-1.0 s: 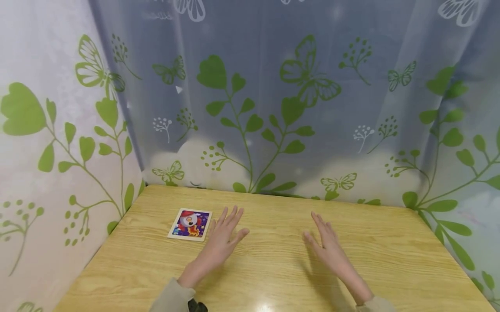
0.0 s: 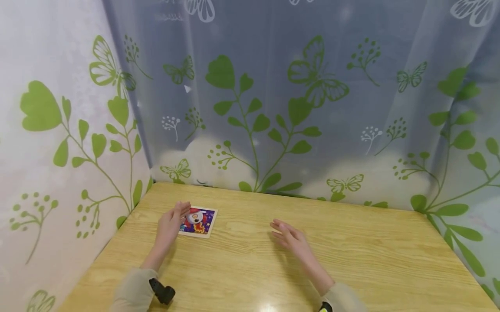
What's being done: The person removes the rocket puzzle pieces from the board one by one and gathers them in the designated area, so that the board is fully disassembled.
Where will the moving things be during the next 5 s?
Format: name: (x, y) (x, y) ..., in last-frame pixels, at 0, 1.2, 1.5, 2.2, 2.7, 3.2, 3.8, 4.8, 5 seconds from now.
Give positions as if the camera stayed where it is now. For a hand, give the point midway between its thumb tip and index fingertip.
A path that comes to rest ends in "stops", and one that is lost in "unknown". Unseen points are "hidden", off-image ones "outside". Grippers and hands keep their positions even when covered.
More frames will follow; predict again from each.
wooden puzzle board: (197, 222) (200, 223) (203, 224) (210, 226) (214, 228) (218, 229) (225, 230) (232, 232) (234, 232)
left hand: (189, 199) (186, 202) (189, 204) (195, 209) (198, 212) (202, 214) (208, 216) (215, 216) (217, 217)
right hand: (276, 218) (245, 213) (241, 215) (237, 217) (241, 218) (244, 220) (251, 221) (260, 222) (261, 222)

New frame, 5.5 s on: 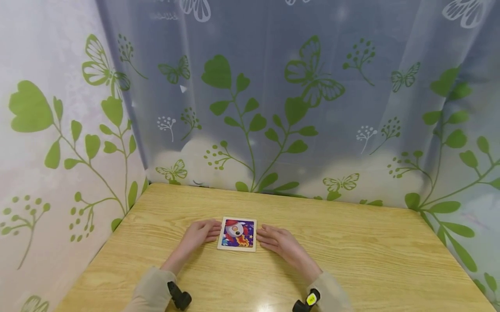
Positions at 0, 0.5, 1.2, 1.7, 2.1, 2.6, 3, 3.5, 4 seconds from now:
wooden puzzle board: (237, 234) (243, 235) (253, 239) (262, 240) (268, 242) (274, 245) (276, 248) (278, 251) (278, 252)
left hand: (219, 218) (224, 220) (234, 222) (242, 223) (247, 224) (252, 227) (254, 229) stops
right hand: (264, 223) (269, 225) (279, 227) (287, 228) (293, 230) (298, 232) (301, 234) stops

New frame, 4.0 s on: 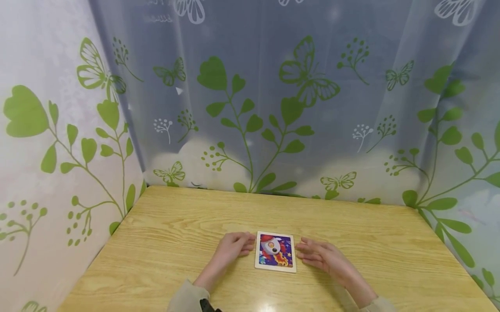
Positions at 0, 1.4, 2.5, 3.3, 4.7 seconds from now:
purple corner puzzle piece: (286, 241) (286, 241) (286, 241) (286, 241) (296, 235)
left hand: (252, 232) (280, 254) stops
right hand: (303, 235) (292, 227) (289, 229) (289, 227) (297, 228)

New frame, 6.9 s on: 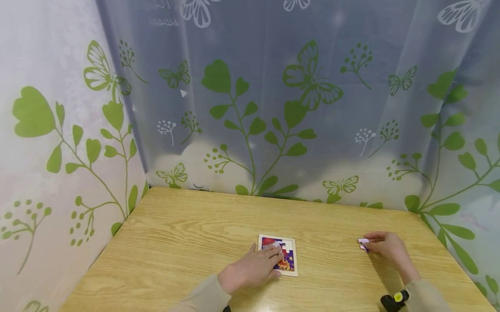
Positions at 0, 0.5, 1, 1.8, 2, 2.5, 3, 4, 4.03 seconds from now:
right hand: (359, 236) (361, 233) (357, 227) (328, 221) (319, 220) (296, 224) (287, 229) stops

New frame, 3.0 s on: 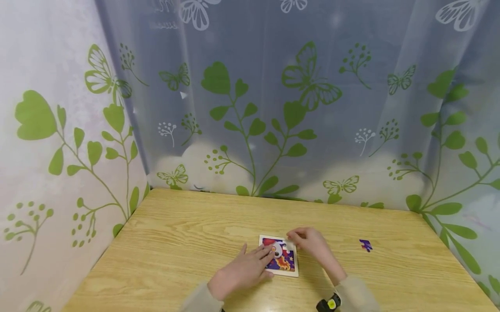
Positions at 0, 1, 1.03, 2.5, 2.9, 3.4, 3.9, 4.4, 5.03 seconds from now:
red, white and purple puzzle piece: (278, 244) (278, 244) (278, 244) (279, 243) (278, 242) (278, 240) (286, 235) (305, 236) (337, 237)
right hand: (287, 230) (284, 232) (284, 232) (281, 232) (280, 233) (281, 233) (289, 227) (306, 230) (336, 230)

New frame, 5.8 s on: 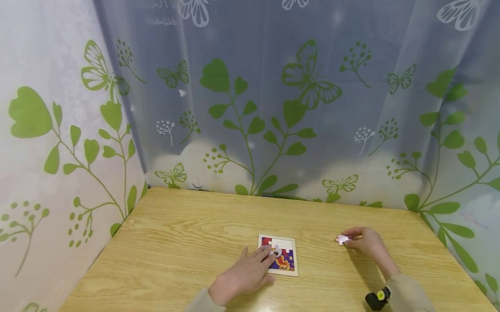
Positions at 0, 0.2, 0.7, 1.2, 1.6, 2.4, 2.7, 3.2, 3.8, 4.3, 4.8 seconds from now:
right hand: (339, 234) (339, 234) (339, 228) (323, 223) (307, 223) (283, 227) (276, 230) (270, 234) stops

